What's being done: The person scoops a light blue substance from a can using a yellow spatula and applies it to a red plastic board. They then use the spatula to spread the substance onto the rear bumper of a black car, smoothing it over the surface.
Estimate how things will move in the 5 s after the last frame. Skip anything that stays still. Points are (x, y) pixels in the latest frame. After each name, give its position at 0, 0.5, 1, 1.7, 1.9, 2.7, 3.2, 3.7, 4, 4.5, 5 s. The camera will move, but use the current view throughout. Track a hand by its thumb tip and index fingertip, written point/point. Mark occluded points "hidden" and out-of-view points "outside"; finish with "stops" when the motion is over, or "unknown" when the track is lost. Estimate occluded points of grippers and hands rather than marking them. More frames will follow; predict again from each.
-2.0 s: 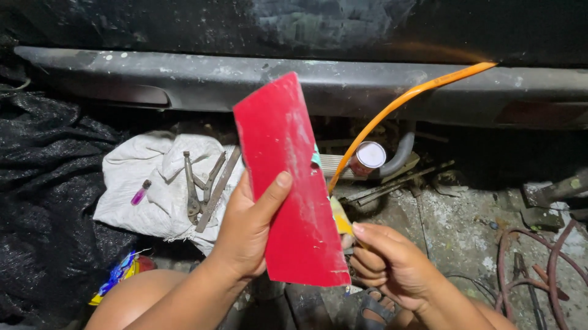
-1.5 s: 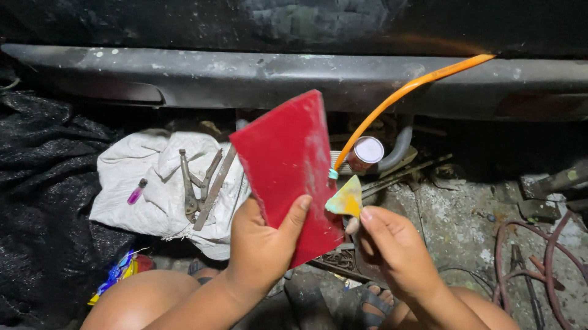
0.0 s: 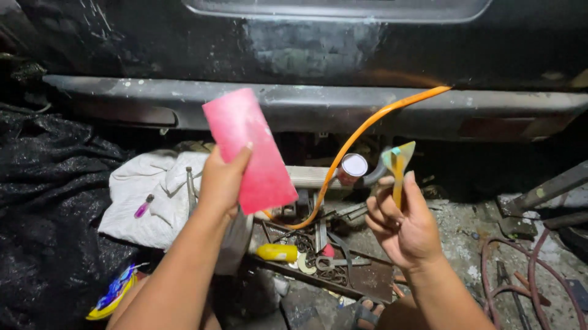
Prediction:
red plastic board: (250, 151) (220, 117) (235, 106) (244, 99) (249, 102) (248, 102) (241, 103) (231, 100) (230, 101) (233, 104) (235, 104)
yellow spatula: (399, 167) (337, 95) (340, 69) (345, 70) (342, 70) (350, 69) (349, 65) (308, 68) (349, 64) (353, 64) (335, 62)
left hand: (256, 146)/(248, 142) (220, 108)/(207, 107) (242, 109)/(234, 115) (253, 103)/(241, 107) (256, 105)/(245, 110) (255, 106)/(245, 110) (251, 108)/(238, 116) (240, 108)/(229, 113) (241, 109)/(231, 114) (242, 113)/(232, 117) (245, 112)/(234, 116)
right hand: (410, 174)/(383, 181) (338, 104)/(328, 98) (342, 78)/(343, 79) (346, 78)/(348, 79) (344, 78)/(345, 80) (351, 77)/(353, 79) (350, 71)/(353, 68) (312, 76)/(311, 75) (352, 71)/(351, 73) (357, 72)/(356, 70) (339, 69)/(339, 65)

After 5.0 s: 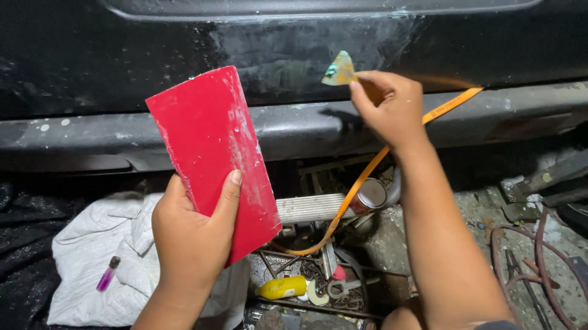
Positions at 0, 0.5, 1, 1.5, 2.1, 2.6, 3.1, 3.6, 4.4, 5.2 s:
red plastic board: (216, 163) (226, 165) (220, 166) (225, 168) (230, 171) (256, 164) (235, 167) (224, 168) (237, 171) (235, 170)
yellow spatula: (346, 74) (369, 66) (371, 65) (366, 67) (389, 50) (348, 80) (376, 71) (374, 68) stops
left hand: (234, 177)/(216, 179) (242, 180)/(226, 183) (238, 180)/(221, 180) (243, 183)/(226, 183) (241, 177)/(229, 180) (270, 168)/(254, 176) (246, 174)/(234, 174) (238, 176)/(223, 175) (250, 179)/(235, 180) (248, 179)/(234, 180)
right hand: (355, 85)/(352, 78) (374, 76)/(375, 69) (378, 77)/(381, 67) (372, 78)/(375, 68) (396, 66)/(390, 52) (353, 107)/(355, 80) (379, 78)/(379, 89) (377, 74)/(381, 86) (369, 73)/(373, 85) (373, 71)/(377, 79)

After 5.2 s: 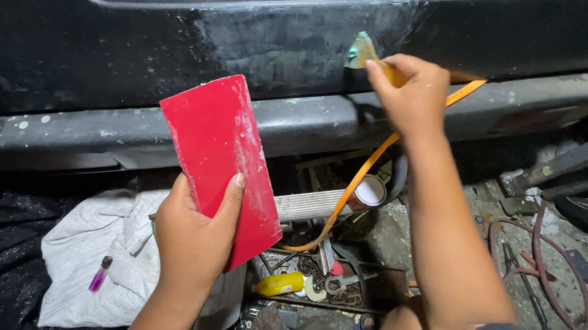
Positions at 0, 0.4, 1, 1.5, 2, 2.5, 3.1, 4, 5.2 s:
red plastic board: (222, 171) (229, 171) (234, 172) (217, 176) (238, 198) (275, 238) (262, 252) (344, 268) (189, 161)
yellow spatula: (368, 58) (365, 57) (366, 53) (296, 110) (283, 159) (313, 197) (383, 244) (417, 204) (236, 52)
left hand: (236, 180)/(223, 181) (240, 182)/(227, 181) (246, 183)/(235, 181) (220, 171)/(210, 167) (242, 189)/(229, 176) (277, 228)/(261, 206) (283, 257)/(277, 252) (361, 295)/(350, 269) (201, 169)/(200, 181)
right hand: (370, 64)/(374, 72) (363, 64)/(369, 75) (366, 59)/(370, 75) (311, 120)/(311, 124) (304, 179)/(297, 168) (337, 223)/(331, 211) (399, 256)/(390, 272) (425, 224)/(411, 217) (271, 88)/(241, 49)

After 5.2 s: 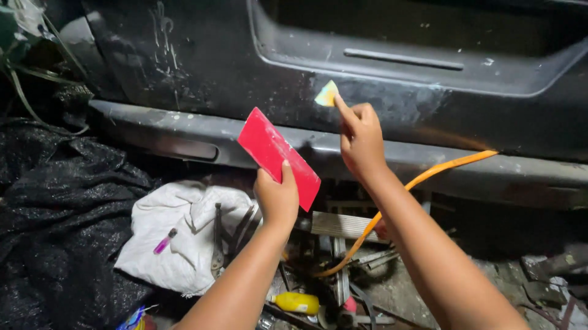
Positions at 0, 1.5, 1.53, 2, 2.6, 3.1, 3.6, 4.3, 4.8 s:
red plastic board: (279, 159) (287, 150) (288, 149) (284, 153) (282, 152) (253, 144) (229, 141) (219, 143) (242, 146)
yellow spatula: (332, 98) (313, 77) (316, 79) (311, 80) (317, 87) (313, 78) (318, 75) (321, 68) (309, 52)
left hand: (286, 166)/(281, 175) (295, 158)/(288, 170) (295, 158)/(288, 170) (289, 159)/(284, 170) (287, 158)/(283, 170) (263, 149)/(259, 160) (237, 147)/(232, 144) (228, 153)/(226, 157) (251, 155)/(247, 159)
right hand: (345, 123)/(337, 97) (331, 97)/(314, 77) (334, 101)/(316, 81) (328, 103)/(309, 82) (331, 112)/(317, 87) (313, 111)/(313, 81) (315, 101)/(321, 73) (327, 69)/(330, 72) (330, 60)/(332, 56)

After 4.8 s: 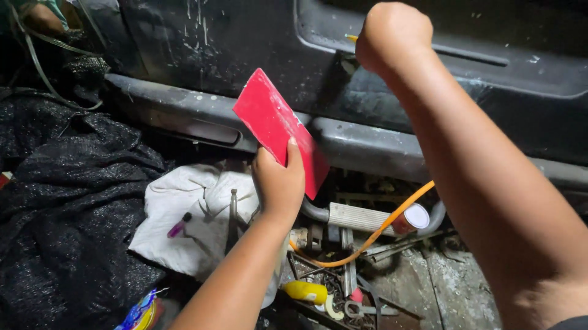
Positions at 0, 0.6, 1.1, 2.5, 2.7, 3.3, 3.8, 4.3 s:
red plastic board: (280, 134) (292, 133) (288, 136) (284, 133) (283, 133) (280, 135) (283, 136) (286, 137)
yellow spatula: (354, 39) (339, 93) (377, 75) (371, 62) (370, 62) (387, 58) (370, 53) (368, 90)
left hand: (290, 144)/(284, 148) (301, 143)/(295, 154) (298, 145)/(292, 157) (293, 142)/(287, 154) (292, 142)/(285, 154) (289, 144)/(282, 151) (291, 146)/(287, 155) (294, 147)/(289, 155)
right hand: (377, 48)/(377, 44) (354, 94)/(359, 106) (396, 84)/(396, 80) (372, 73)/(368, 82) (370, 73)/(369, 82) (390, 69)/(389, 80) (375, 69)/(377, 71) (374, 101)/(370, 107)

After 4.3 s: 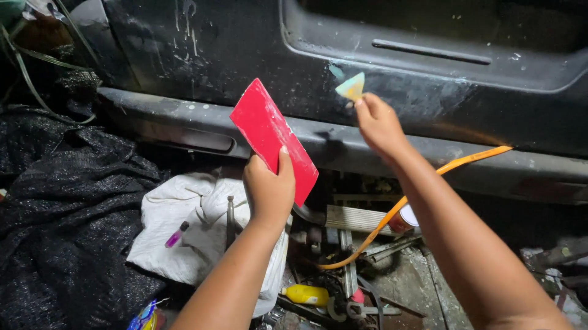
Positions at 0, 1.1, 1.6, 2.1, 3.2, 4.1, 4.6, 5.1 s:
red plastic board: (274, 142) (258, 125) (259, 126) (251, 131) (254, 133) (267, 140) (280, 138) (287, 141)
yellow spatula: (354, 92) (338, 89) (337, 79) (348, 95) (354, 79) (359, 92) (353, 89) (321, 86)
left hand: (282, 151)/(278, 160) (269, 133)/(264, 142) (272, 133)/(265, 137) (262, 140)/(257, 148) (264, 146)/(260, 151) (275, 147)/(271, 159) (288, 148)/(283, 159) (296, 149)/(287, 164)
right hand: (360, 103)/(357, 109) (339, 94)/(325, 104) (337, 85)/(320, 92) (349, 100)/(340, 112) (355, 86)/(354, 97) (361, 99)/(363, 105) (356, 97)/(358, 105) (325, 91)/(329, 102)

